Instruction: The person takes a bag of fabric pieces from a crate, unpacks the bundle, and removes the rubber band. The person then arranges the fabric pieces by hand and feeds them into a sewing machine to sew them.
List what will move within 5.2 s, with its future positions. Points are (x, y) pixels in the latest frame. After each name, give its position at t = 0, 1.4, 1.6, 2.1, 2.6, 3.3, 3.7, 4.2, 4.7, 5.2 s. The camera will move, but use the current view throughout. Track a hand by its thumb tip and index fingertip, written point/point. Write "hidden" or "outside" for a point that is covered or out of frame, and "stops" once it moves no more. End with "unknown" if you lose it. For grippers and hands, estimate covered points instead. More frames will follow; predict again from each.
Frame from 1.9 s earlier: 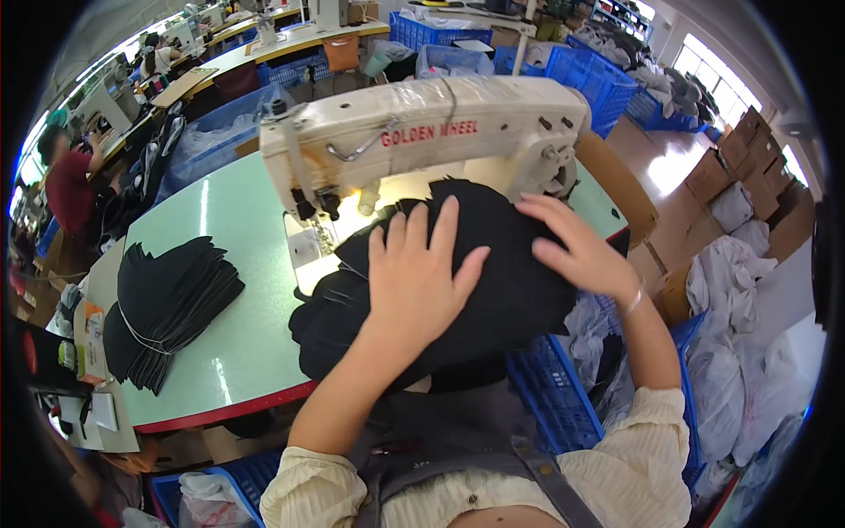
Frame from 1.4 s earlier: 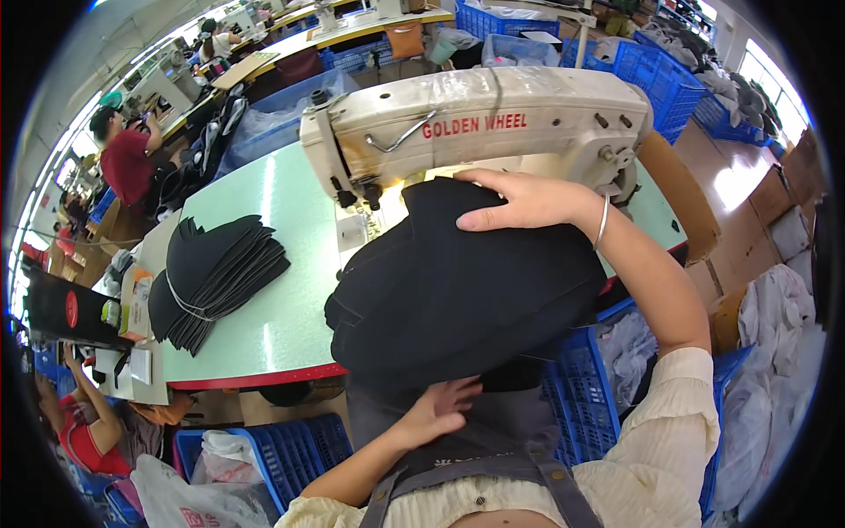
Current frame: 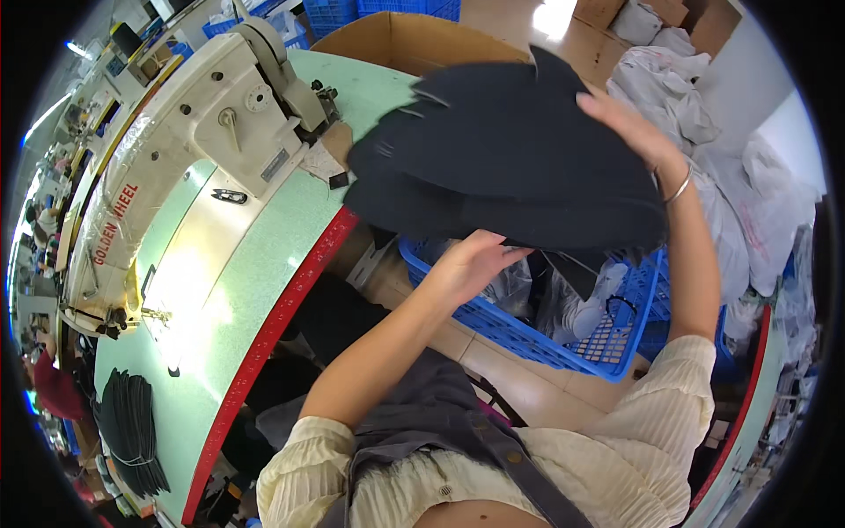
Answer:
thick stack of black boot-shaped fabric pieces: (129, 429) (130, 424) (152, 433) (146, 432) (153, 430) (156, 439) (147, 443) stops
white rubber band: (129, 461) (129, 461) (156, 448) (151, 433) (145, 464) (142, 483) (140, 493) (153, 505) (166, 515) (177, 523)
white rubber band: (132, 459) (132, 459) (155, 444) (142, 438) (142, 438) (142, 438) (142, 438) (142, 438) (150, 474) (175, 523)
left hand: (492, 235)/(517, 209) (111, 420)/(117, 426) (132, 427)/(134, 424) (180, 449)/(176, 459) (176, 506)/(192, 507) (192, 503)/(192, 499) (121, 488)/(124, 490) (136, 481)/(126, 476) (126, 466)/(145, 470) (181, 524)/(160, 511)
right hand: (576, 98)/(560, 88) (298, 247)/(273, 246) (193, 402)/(159, 405) (180, 409)/(129, 409) (181, 402)/(136, 406) (182, 401)/(138, 418) (175, 416)/(133, 417) (180, 430)/(135, 425) (191, 427)/(141, 424) (188, 426)/(138, 419)

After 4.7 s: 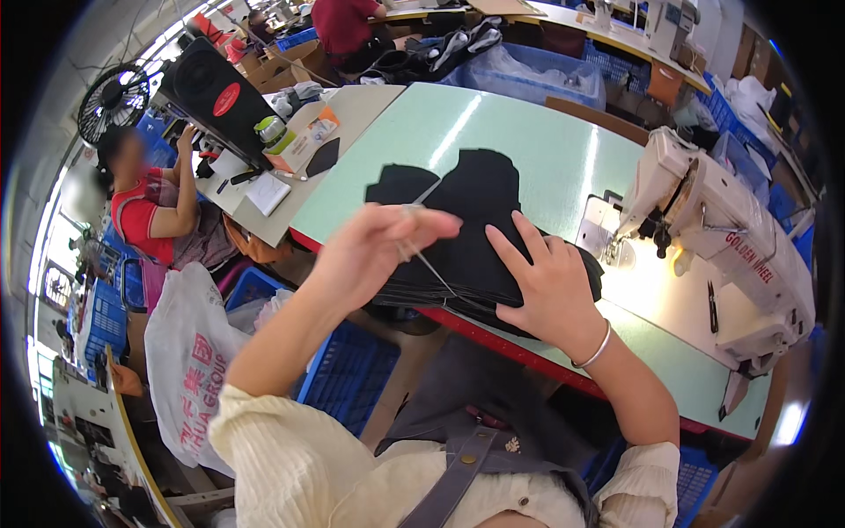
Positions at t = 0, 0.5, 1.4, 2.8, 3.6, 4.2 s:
thick stack of black boot-shaped fabric pieces: (473, 238) (469, 242) (459, 235) (490, 256) stops
white rubber band: (315, 236) (300, 245) hidden (557, 135) (688, 131) (684, 121)
white rubber band: (420, 251) (305, 250) hidden (558, 138) (688, 134) (683, 126)
left hand: (411, 198)/(419, 237) (307, 258)/(306, 214) (450, 297)/(439, 294) (581, 166)/(562, 162) (710, 165)/(707, 171) (677, 99)/(678, 102)
right hand: (503, 306)/(492, 232) (507, 306)/(499, 227) (478, 289)/(445, 227) (558, 171)/(587, 85) (707, 130)/(692, 108) (700, 110)/(700, 120)

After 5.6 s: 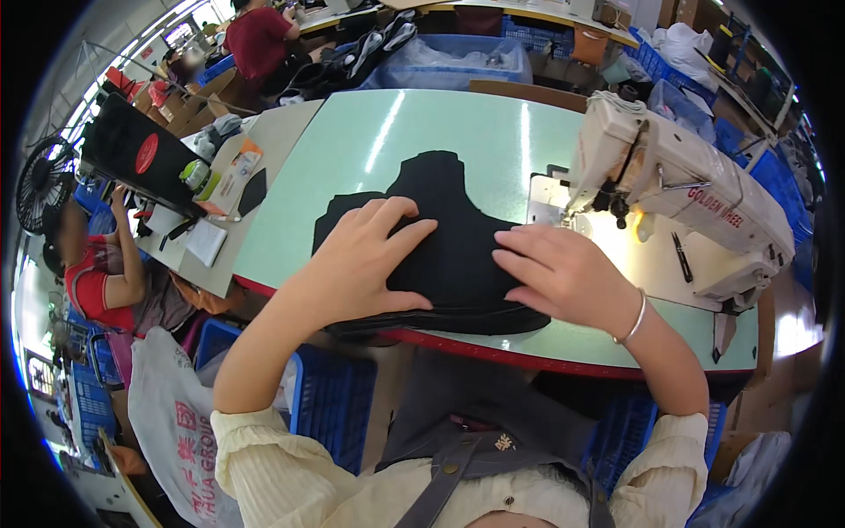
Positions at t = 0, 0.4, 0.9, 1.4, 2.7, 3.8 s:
small batch of black fabric pieces: hidden (445, 210) (422, 175) (451, 174) (451, 212) (455, 180)
left hand: (425, 303)/(432, 228) (404, 250)/(431, 220) (391, 227)/(416, 198) (407, 232)/(447, 187) (398, 241)/(465, 225) (391, 232)/(470, 218)
right hand: (516, 290)/(507, 258) (524, 237)/(520, 220) (508, 274)/(501, 253) (493, 277)/(484, 250) (494, 281)/(492, 256) (515, 292)/(501, 259)

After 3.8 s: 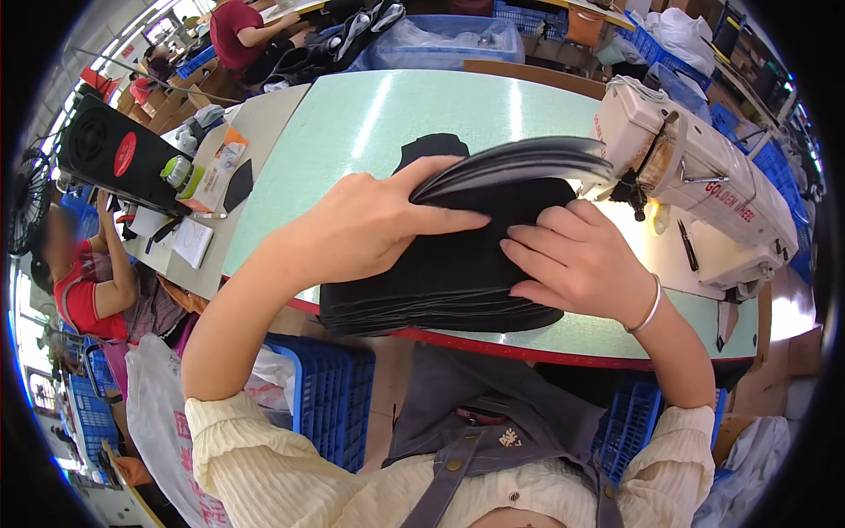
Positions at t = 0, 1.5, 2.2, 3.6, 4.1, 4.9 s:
small batch of black fabric pieces: (482, 166) (483, 162) (488, 178) (337, 164) stops
left hand: (401, 222)/(492, 207) (421, 216)/(492, 181) (428, 228)/(484, 209) (459, 254)/(450, 225) (431, 238)/(474, 201) (433, 257)/(466, 220)
right hand: (535, 285)/(522, 250) (509, 268)/(504, 248) (502, 267)/(501, 242) (498, 266)/(485, 237) (508, 272)/(494, 247) (515, 277)/(507, 259)

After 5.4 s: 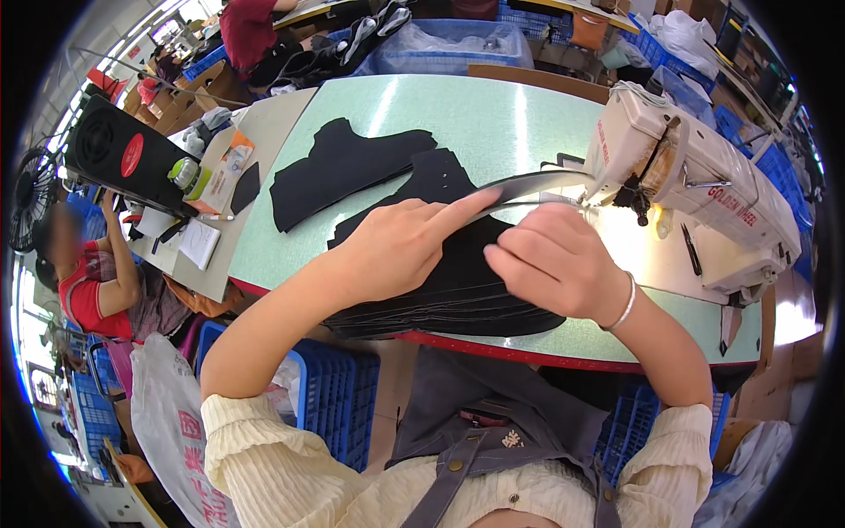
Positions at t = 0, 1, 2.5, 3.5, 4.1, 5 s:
small batch of black fabric pieces: (502, 193) (494, 212) (496, 218) (497, 212) (502, 210) (341, 156)
left hand: (432, 241)/(477, 202) (454, 275)/(480, 239) (451, 266)/(491, 242) (454, 271)/(476, 241) (446, 253)/(501, 234) (350, 177)/(399, 168)
right hand: (513, 269)/(505, 255) (514, 297)/(511, 265) (512, 307)/(509, 278) (514, 303)/(509, 286) (521, 295)/(512, 279) (493, 325)/(484, 289)

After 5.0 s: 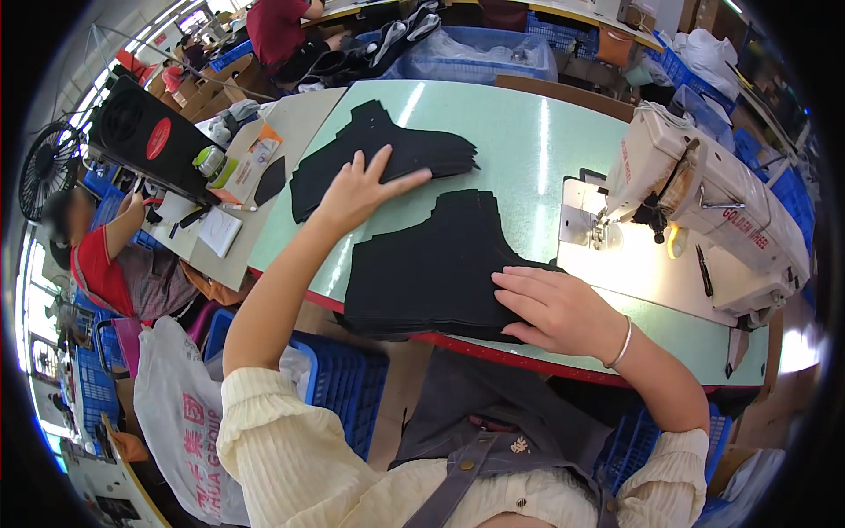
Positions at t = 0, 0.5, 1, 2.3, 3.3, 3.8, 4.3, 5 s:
small batch of black fabric pieces: hidden (495, 277) (512, 266) (511, 259) (516, 246) (514, 249) (516, 264) (512, 248)
left hand: (378, 177)/(428, 172) (471, 296)/(504, 265) (474, 308)/(497, 283) (459, 297)/(516, 267) (454, 282)/(519, 251) (461, 286)/(519, 255) (456, 326)/(500, 286) (445, 286)/(511, 274)
right hand: (510, 332)/(504, 296) (518, 288)/(519, 271) (529, 316)/(524, 297) (539, 306)/(539, 294) (529, 320)/(524, 303) (532, 327)/(527, 314) stops

